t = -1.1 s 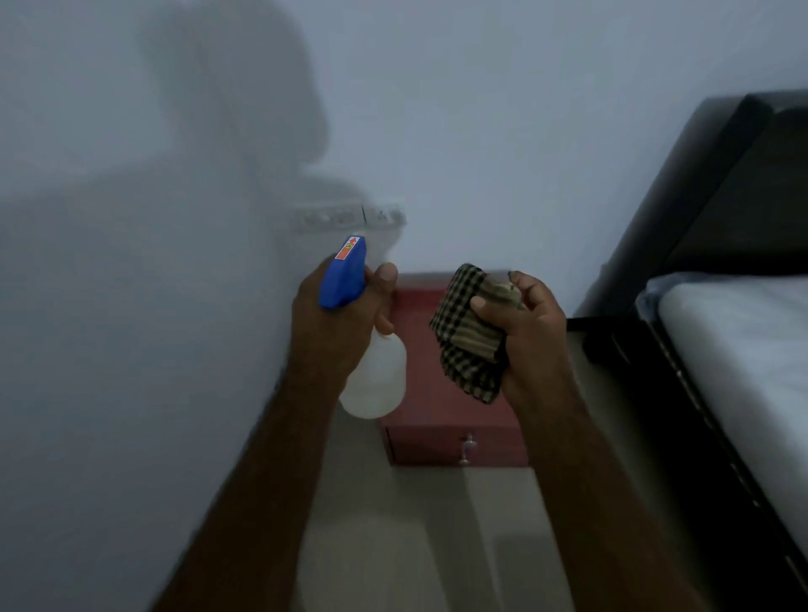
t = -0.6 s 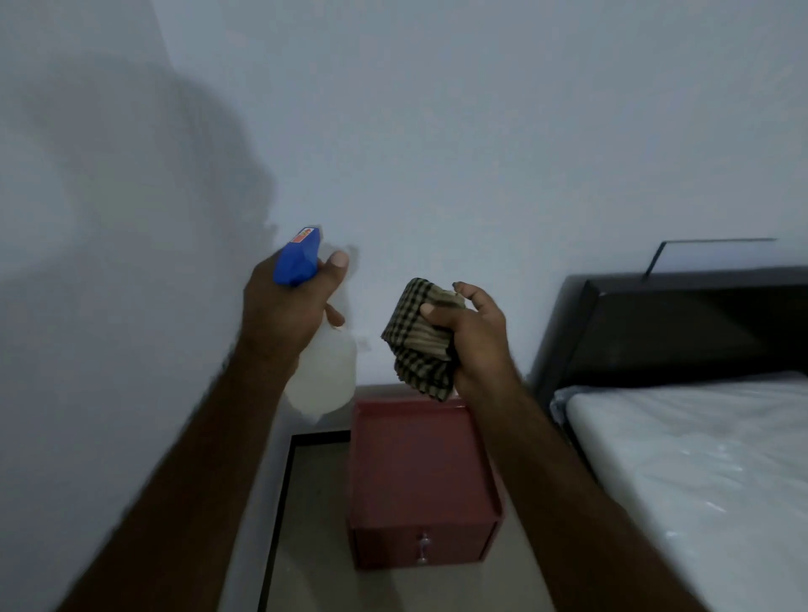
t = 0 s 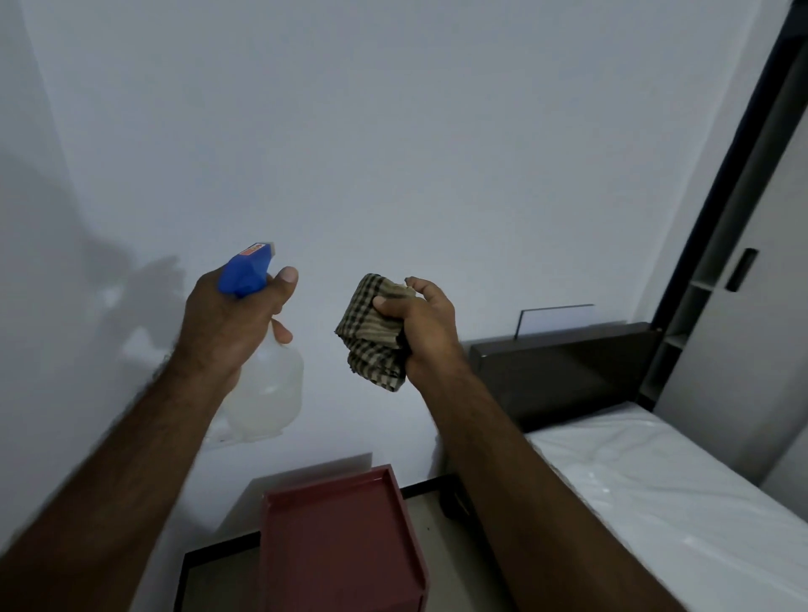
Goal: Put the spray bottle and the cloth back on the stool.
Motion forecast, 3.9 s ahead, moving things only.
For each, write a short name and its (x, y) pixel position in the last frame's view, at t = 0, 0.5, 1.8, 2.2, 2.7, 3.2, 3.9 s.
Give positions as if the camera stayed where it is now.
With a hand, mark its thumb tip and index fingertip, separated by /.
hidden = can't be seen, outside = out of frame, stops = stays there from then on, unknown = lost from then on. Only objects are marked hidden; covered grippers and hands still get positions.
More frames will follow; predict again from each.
translucent spray bottle with blue trigger head: (259, 343) (285, 324) outside outside outside outside outside
black and beige checkered cloth: (375, 331) (403, 325) outside outside outside outside outside
left hand: (290, 265)/(271, 248) (319, 246)/(306, 231) outside outside outside outside outside
right hand: (377, 310)/(397, 285) (403, 302)/(433, 276) outside outside outside outside outside

